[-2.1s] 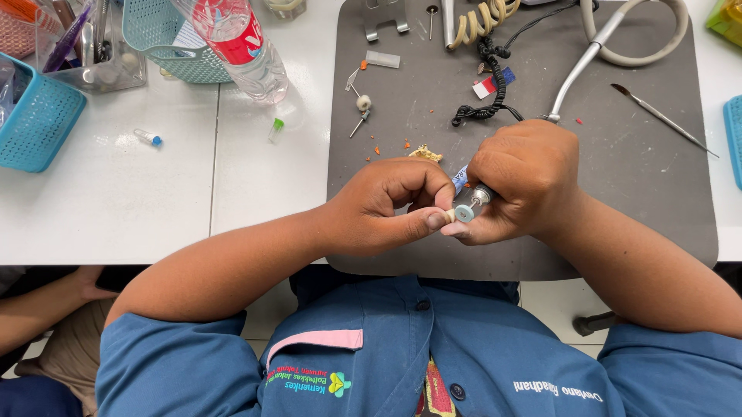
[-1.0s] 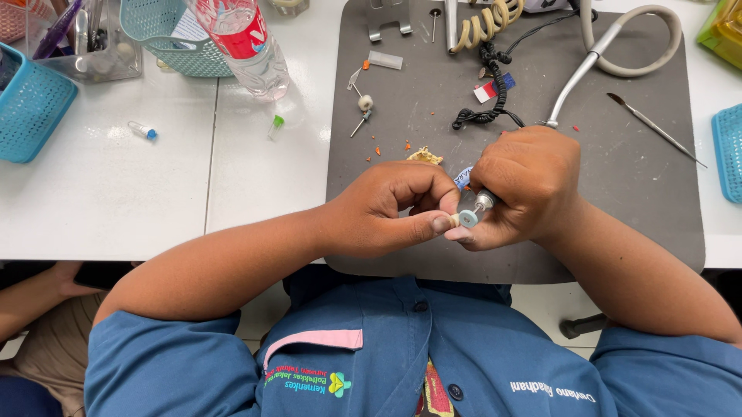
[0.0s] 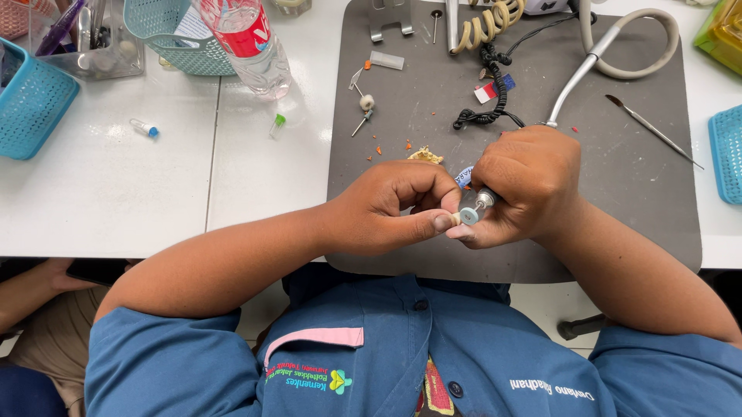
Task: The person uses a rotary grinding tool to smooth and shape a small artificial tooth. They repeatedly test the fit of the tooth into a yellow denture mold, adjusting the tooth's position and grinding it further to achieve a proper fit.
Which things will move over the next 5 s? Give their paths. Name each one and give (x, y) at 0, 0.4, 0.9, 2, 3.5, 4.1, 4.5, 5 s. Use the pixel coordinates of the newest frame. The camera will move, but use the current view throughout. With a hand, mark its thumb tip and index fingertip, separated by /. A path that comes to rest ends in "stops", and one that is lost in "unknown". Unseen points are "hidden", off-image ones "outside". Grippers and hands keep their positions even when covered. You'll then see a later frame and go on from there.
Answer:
small artificial tooth: (456, 218) (456, 219) (455, 219) (449, 203) (455, 209) stops
rotary grinding handpiece with pale blue disc: (486, 198) (486, 199) (484, 198) (500, 182) (486, 195) stops
left hand: (448, 224)/(443, 221) (450, 225)/(445, 221) (450, 224)/(444, 221) (443, 210)/(439, 202) (444, 218)/(441, 209) stops

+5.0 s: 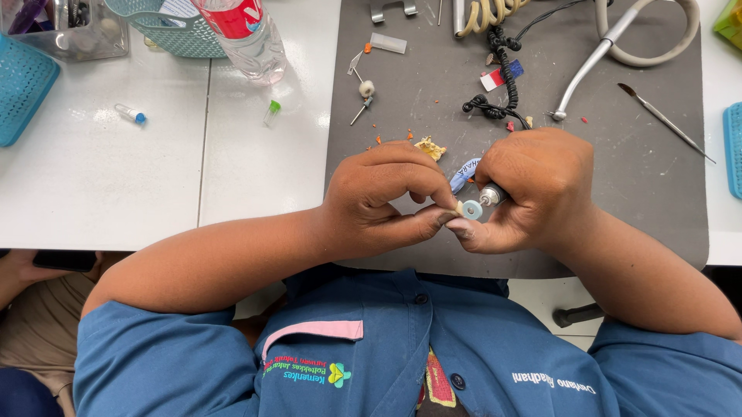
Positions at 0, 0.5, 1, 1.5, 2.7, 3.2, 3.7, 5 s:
small artificial tooth: (459, 207) (459, 211) (453, 189) (449, 180) (452, 224) stops
rotary grinding handpiece with pale blue disc: (492, 195) (492, 192) (511, 189) (516, 221) (501, 206) (495, 213) stops
left hand: (445, 216)/(445, 207) (447, 217)/(446, 207) (441, 196)/(445, 194) (436, 189)/(443, 189) (446, 230)/(438, 216) (446, 235)/(440, 218) (447, 231)/(441, 217) (447, 228)/(441, 216)
right hand: (446, 221)/(488, 183) (446, 223)/(492, 184) (449, 207)/(499, 180) (447, 197)/(461, 167) (440, 231)/(498, 195) (435, 229)/(500, 205) (435, 230)/(499, 204) (437, 224)/(498, 200)

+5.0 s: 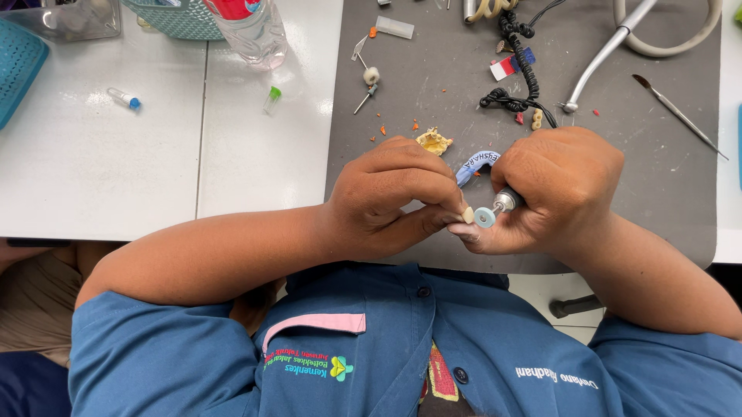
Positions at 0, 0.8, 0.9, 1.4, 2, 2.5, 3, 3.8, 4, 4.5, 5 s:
small artificial tooth: (468, 215) (466, 201) (462, 197) (463, 197) (465, 207) (466, 209) stops
rotary grinding handpiece with pale blue disc: (507, 200) (514, 196) (517, 190) (507, 190) (505, 196) stops
left hand: (459, 221)/(454, 209) (455, 213)/(451, 199) (452, 208)/(450, 201) (451, 205)/(452, 196) (454, 214)/(451, 200) stops

